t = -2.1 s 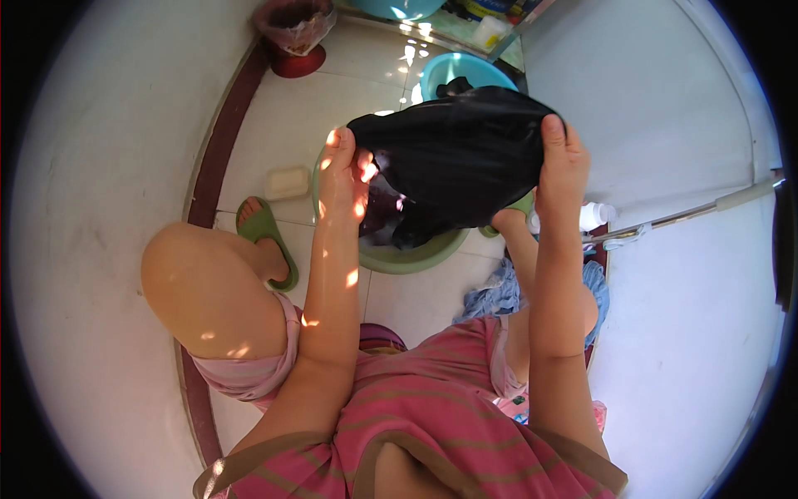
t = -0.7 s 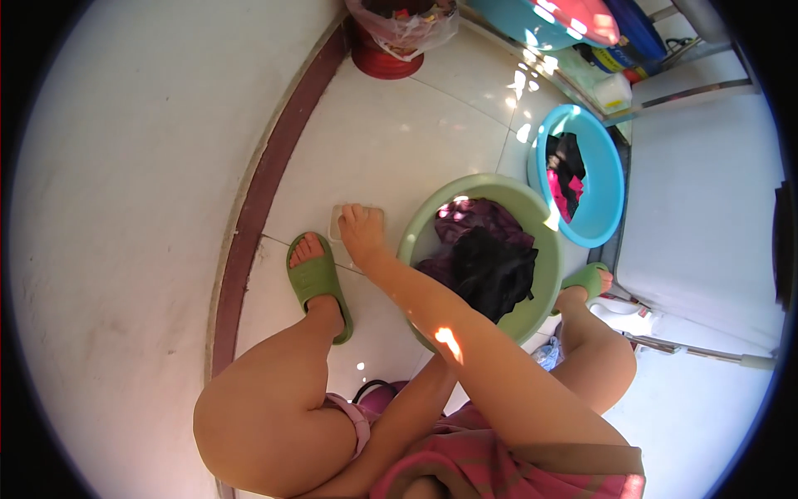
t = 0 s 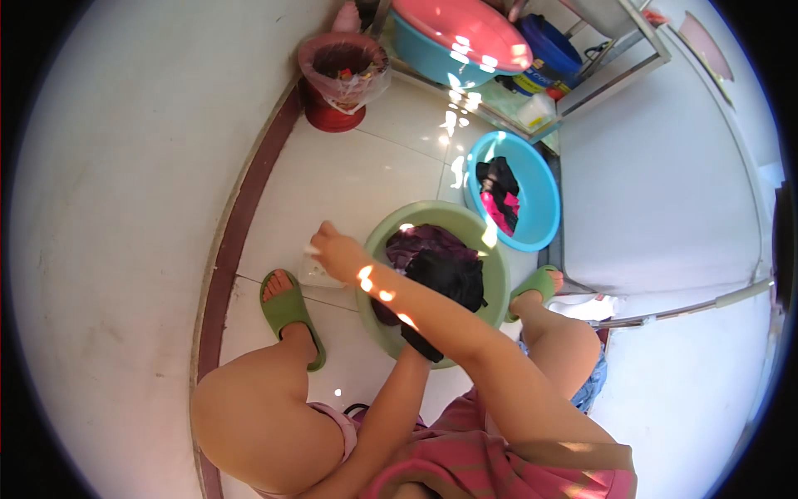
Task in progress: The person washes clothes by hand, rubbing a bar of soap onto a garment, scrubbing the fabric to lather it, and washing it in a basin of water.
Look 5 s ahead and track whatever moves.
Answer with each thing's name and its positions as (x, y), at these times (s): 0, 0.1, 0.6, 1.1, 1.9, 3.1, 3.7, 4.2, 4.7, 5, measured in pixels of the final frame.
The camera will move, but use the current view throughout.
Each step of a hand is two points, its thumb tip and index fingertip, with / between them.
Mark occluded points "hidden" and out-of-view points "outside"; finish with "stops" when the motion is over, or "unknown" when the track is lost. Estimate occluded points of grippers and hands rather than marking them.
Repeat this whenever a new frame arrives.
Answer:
black garment: (443, 287) (424, 318) (486, 339) (468, 342) (467, 349) (459, 328) (469, 357) (458, 362) (443, 366) (422, 343)
left hand: (452, 302)/(451, 294) (450, 289)/(448, 279) (547, 344)/(556, 317) (481, 339)/(479, 306) (514, 343)/(518, 330) (461, 300)/(477, 285) (497, 330)/(503, 318) (499, 352)/(504, 342) (504, 342)/(501, 324) (464, 313)/(458, 300)
right hand: (316, 257)/(315, 244) (360, 220)/(360, 182) (504, 261)/(512, 252) (457, 336)/(460, 338) (502, 276)/(500, 284) (506, 334)/(512, 315) (508, 300)/(503, 312) (494, 295)/(489, 301) (443, 307)/(448, 310) (421, 294)/(442, 282)

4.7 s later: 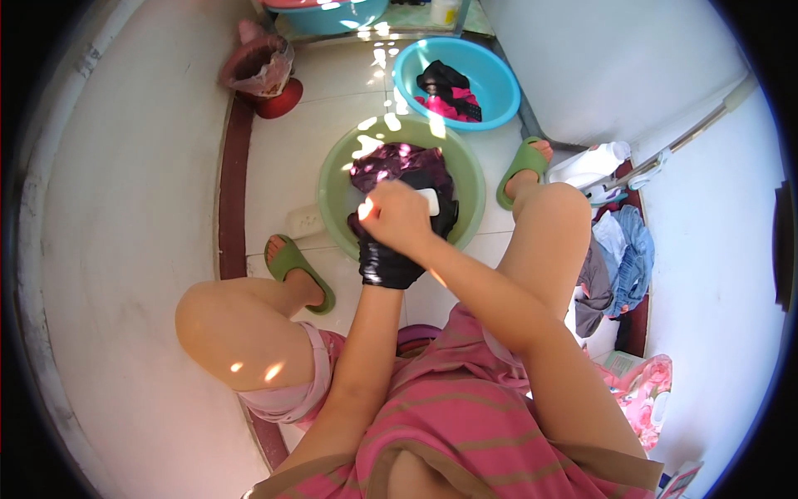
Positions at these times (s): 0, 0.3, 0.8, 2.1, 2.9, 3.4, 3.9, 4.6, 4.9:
black garment: (393, 253) (381, 243) (386, 223) (412, 216) (400, 223) (413, 220) (479, 146) (450, 114) (401, 158)
dark purple garment: (397, 166) (397, 166) (397, 166) (397, 166) (397, 166) (397, 166) (392, 177) (405, 226) (415, 235)
left hand: (437, 205)/(429, 190) (409, 200)/(398, 190) (403, 198)/(393, 190) (444, 200)/(434, 201) (425, 214)/(428, 216) (424, 194)/(423, 183) (416, 204)/(402, 191) (448, 221)/(452, 204) (449, 262)/(446, 258)
right hand: (375, 199)/(385, 201) (370, 201)/(390, 184) (324, 219)/(308, 199) (374, 238)/(393, 234) (407, 195)/(418, 208) (449, 224)/(451, 205) (516, 123)/(514, 101) (492, 98)/(498, 71) (439, 148)/(439, 126)

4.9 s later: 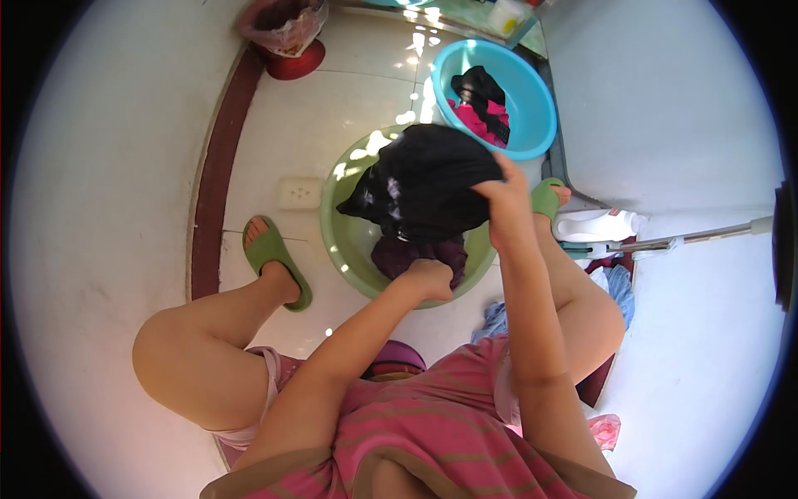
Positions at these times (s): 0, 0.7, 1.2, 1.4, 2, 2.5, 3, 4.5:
black garment: (430, 181) (420, 222) (411, 218) (411, 191) (404, 220) (398, 210) (394, 209) (389, 218)
dark purple garment: (414, 256) (417, 235) stops
left hand: (441, 290)/(437, 283) (396, 201)/(387, 186) (398, 174)/(388, 175) (369, 153)/(384, 170) (400, 201)/(389, 189) (396, 176)/(383, 177) (387, 207)/(381, 200) (388, 216)/(380, 195)
right hand: (478, 186)/(483, 157) (396, 210)/(399, 187) (412, 179)/(414, 177) (417, 169)/(415, 170) (403, 209)/(411, 191) (398, 185)/(408, 177) (404, 211)/(413, 194) (395, 211)/(402, 189)

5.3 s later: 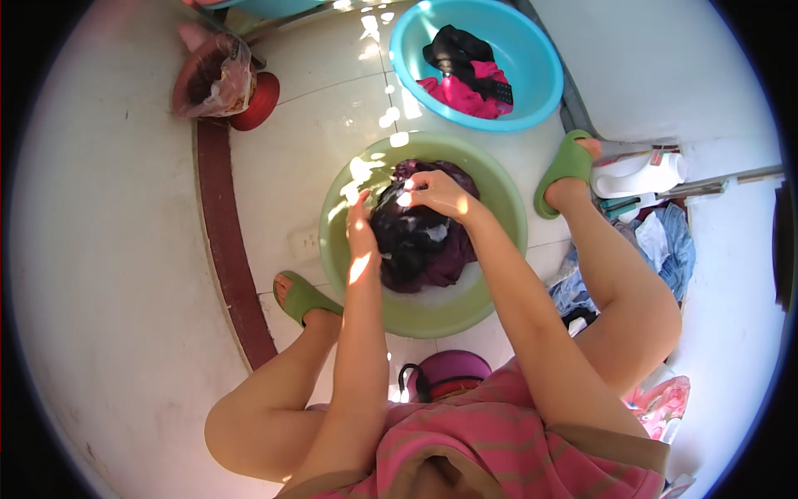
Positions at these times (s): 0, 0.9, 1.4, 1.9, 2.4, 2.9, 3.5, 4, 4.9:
black garment: (407, 231) (405, 241) (384, 221) (383, 264) (438, 229) (406, 259) (432, 267) (426, 274) (475, 261)
left hand: (356, 196)/(369, 193) (397, 210)/(391, 216) (364, 235)/(403, 225) (377, 261)/(397, 250) (381, 242)/(391, 246) (279, 292)/(317, 250) (271, 267)/(312, 236) (276, 269)/(316, 234) (458, 285)/(413, 231)
right hand: (401, 200)/(406, 200) (395, 203)/(398, 188) (386, 264)/(394, 245) (380, 278)/(391, 272) (500, 195)/(500, 178) (489, 248)/(484, 222) (561, 201)/(550, 166) (549, 223)/(530, 188) (532, 231)/(507, 202)

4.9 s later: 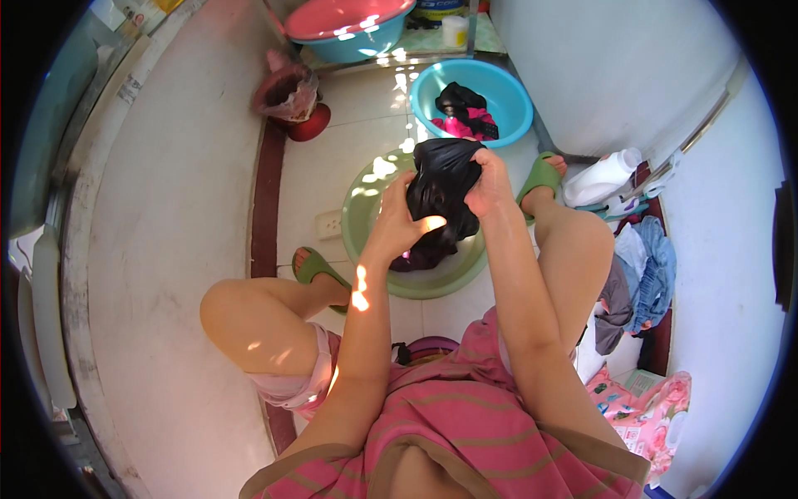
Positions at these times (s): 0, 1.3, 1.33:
black garment: (443, 187) (440, 207) (446, 207)
left hand: (434, 212)/(408, 178) (400, 188)/(382, 183) (425, 190)/(405, 181)
right hand: (471, 154)/(455, 140) (457, 154)/(447, 155) (454, 157)/(444, 159)

